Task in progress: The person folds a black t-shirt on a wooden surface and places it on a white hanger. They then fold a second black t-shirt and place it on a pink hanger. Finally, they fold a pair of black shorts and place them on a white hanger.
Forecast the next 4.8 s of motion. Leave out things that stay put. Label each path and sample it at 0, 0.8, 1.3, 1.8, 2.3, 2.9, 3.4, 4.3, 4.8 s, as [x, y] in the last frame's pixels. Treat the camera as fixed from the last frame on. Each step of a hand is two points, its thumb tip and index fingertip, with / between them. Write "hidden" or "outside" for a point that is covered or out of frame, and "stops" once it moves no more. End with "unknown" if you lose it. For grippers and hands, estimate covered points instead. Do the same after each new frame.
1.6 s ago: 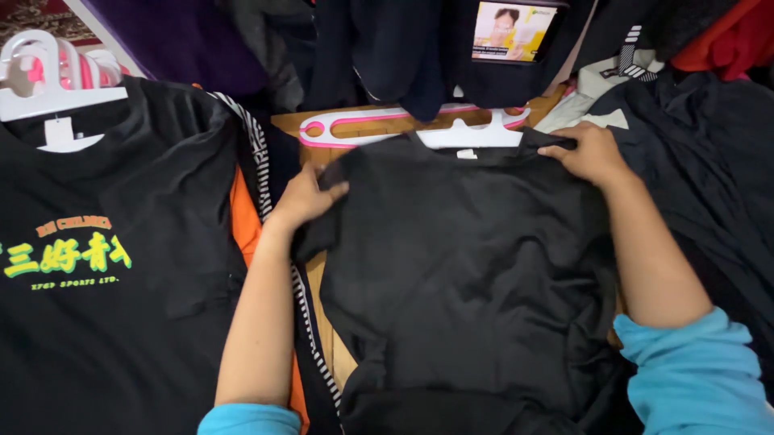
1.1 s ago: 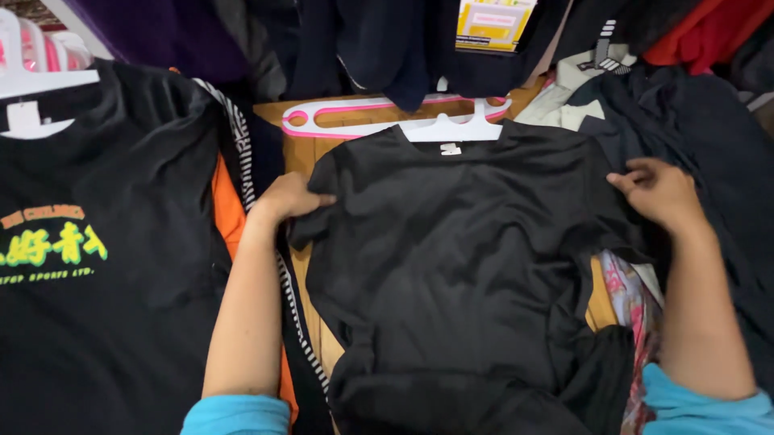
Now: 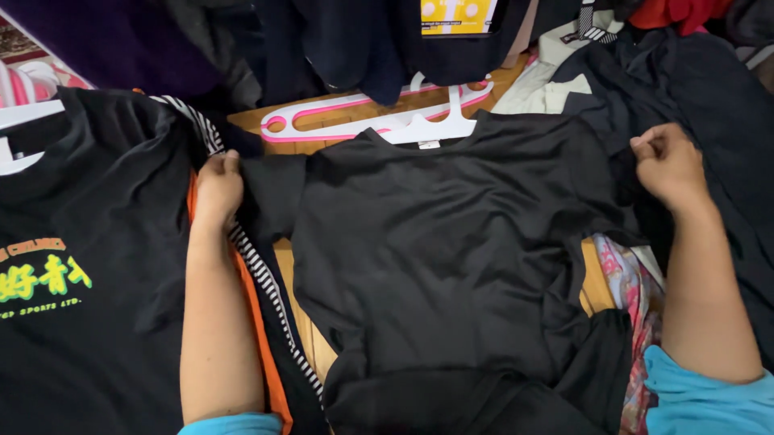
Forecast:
plain black t-shirt: [445, 263] [449, 266] [451, 283] [453, 284] [456, 284] [459, 271] [463, 267] [465, 271] [458, 272]
white plastic hanger: [435, 126] [435, 133] [436, 148] [438, 152] [437, 151] [432, 125] [429, 130] [425, 142] [427, 148]
left hand: [234, 153]/[238, 160] [315, 196]/[286, 176] [267, 197]/[261, 198] [311, 179]/[306, 165] [336, 190]/[309, 204] [348, 194]/[308, 166] [304, 267]/[306, 255] [284, 292]/[291, 287] [272, 338]/[259, 353]
right hand: [637, 146]/[638, 144] [589, 163]/[606, 159] [661, 178]/[674, 168] [667, 140]/[675, 132] [563, 187]/[591, 164] [574, 183]/[595, 158] [631, 244]/[623, 219] [665, 265]/[679, 275] [654, 307]/[679, 326]

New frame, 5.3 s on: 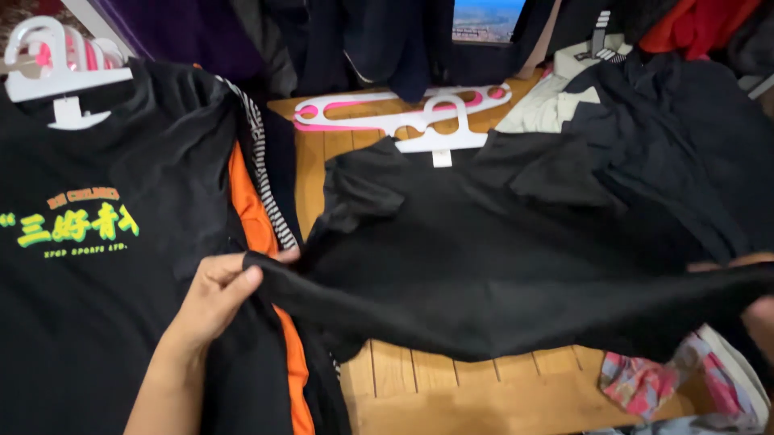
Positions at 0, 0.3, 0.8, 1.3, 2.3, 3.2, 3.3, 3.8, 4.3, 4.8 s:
plain black t-shirt: [484, 254] [484, 257] [467, 214] [459, 218] [446, 226] [163, 232] [142, 231] [96, 183] [71, 185] [140, 209]
white plastic hanger: [445, 139] [444, 157] [449, 139] [446, 145] [454, 144] [130, 139] [108, 138] [50, 85] [60, 105] [60, 105]
left hand: [263, 271]/[281, 272] [317, 247]/[304, 195] [347, 195]/[308, 177] [346, 193]/[316, 184] [310, 170]/[311, 167] outside outside outside outside [23, 218]/[10, 233]
right hand: [748, 299]/[724, 272] [648, 237]/[661, 190] [569, 178]/[599, 155] [542, 194]/[588, 152] [538, 203]/[559, 171] [275, 153]/[284, 113] [252, 153]/[263, 111] [174, 103]/[185, 72] [211, 104]/[214, 97] [194, 246]/[196, 231]

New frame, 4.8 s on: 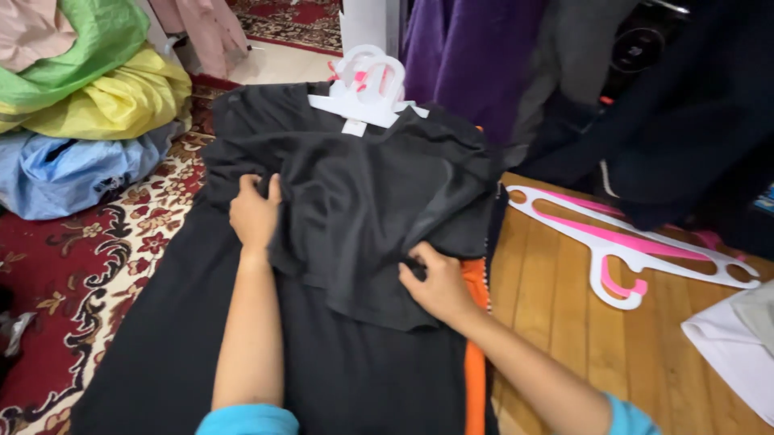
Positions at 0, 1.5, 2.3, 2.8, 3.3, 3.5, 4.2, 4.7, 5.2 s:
plain black t-shirt: [363, 211] [330, 335] [331, 285] [328, 271] [324, 256] [327, 255] [387, 221] stops
white plastic hanger: [360, 106] [360, 106] [360, 106] [346, 103] [344, 93] stops
left hand: [276, 177]/[259, 183] [274, 322]/[262, 291] [343, 216]/[328, 189] [340, 213]/[320, 175] [363, 182]/[350, 147] [365, 182]/[352, 147] [358, 284]/[346, 246] [465, 306]/[464, 266] [730, 375]/[751, 339]
right hand: [399, 266]/[407, 254] [450, 383]/[451, 373] [398, 195]/[400, 183] [396, 133]/[393, 107] [390, 109]/[389, 99] [380, 144]/[400, 109] [368, 243]/[390, 195] [496, 315]/[503, 263] outside

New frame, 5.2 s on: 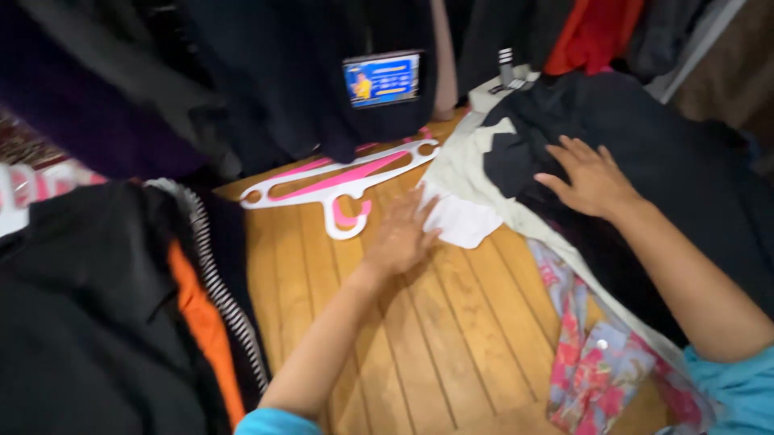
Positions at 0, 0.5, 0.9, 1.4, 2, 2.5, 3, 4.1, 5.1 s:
charcoal black t-shirt: [653, 175] [653, 175] [681, 190] [705, 179] [662, 204] [520, 240] [378, 228] [363, 233] [357, 241]
left hand: [439, 231]/[435, 197] [537, 158]/[504, 135] [516, 147]/[510, 151] [546, 223]/[535, 160] [486, 222]/[510, 211] [324, 236]/[332, 233] [304, 254]/[312, 237] [297, 266]/[272, 283] [371, 310]/[367, 287]
right hand: [536, 180]/[545, 149] [574, 181]/[580, 160] [585, 173]/[587, 171] [589, 166]/[583, 163] [580, 193]/[563, 162] [529, 199]/[524, 179] [441, 193]/[434, 169] [457, 216]/[462, 213] [434, 254]/[433, 243]

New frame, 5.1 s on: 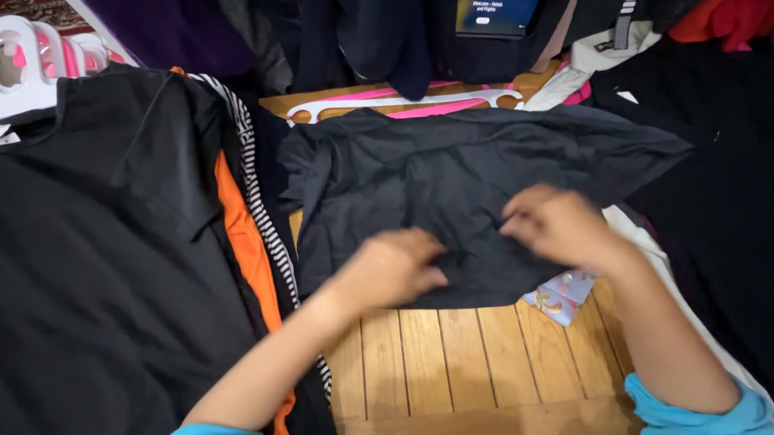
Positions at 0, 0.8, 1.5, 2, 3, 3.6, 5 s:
charcoal black t-shirt: [453, 199] [457, 209] [441, 216] [442, 219] [446, 236] [426, 251] [348, 295]
white plastic hanger: [405, 104] [405, 104] [405, 104] [405, 104] [405, 104] [405, 104] [439, 129]
left hand: [434, 273]/[432, 247] [388, 215]/[406, 195] [410, 236]/[430, 212] [416, 239]/[436, 211] [428, 271]/[431, 247] [327, 228]/[329, 216] [371, 171]/[383, 179]
right hand: [511, 225]/[510, 213] [549, 207]/[524, 177] [497, 259]/[494, 196] [494, 252]/[484, 216] [465, 285]/[467, 238] [541, 215]/[532, 182] [373, 261]/[368, 219]

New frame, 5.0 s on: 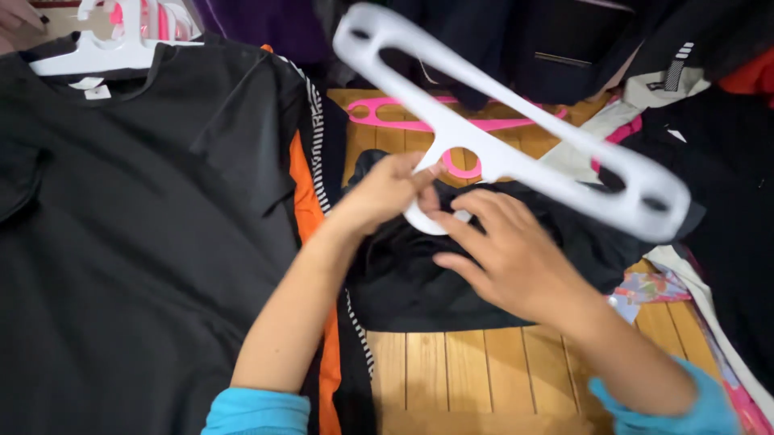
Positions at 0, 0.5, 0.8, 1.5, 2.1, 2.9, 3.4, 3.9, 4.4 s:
charcoal black t-shirt: [447, 260] [447, 260] [447, 260] [532, 227] [531, 219] [542, 211] [553, 217] [543, 225] [565, 217]
white plastic hanger: [496, 139] [538, 293] [566, 300] [525, 299] [527, 277] [582, 262] [555, 253] [541, 269] [529, 282]
left hand: [438, 168]/[445, 177] [486, 244]/[478, 262] [464, 260]/[469, 184] [453, 189]/[476, 159] [454, 190]/[472, 161] [436, 168]/[450, 155] [472, 232]/[482, 205] [485, 267]/[503, 242] [468, 223]/[487, 189]
right hand: [443, 249]/[444, 209] [545, 264]/[496, 235] [595, 264]/[560, 254] [538, 274]/[528, 264] [546, 259]/[532, 241] [608, 253]/[584, 252] [573, 237]/[563, 218] [547, 242]/[556, 229] [543, 255]/[541, 238]

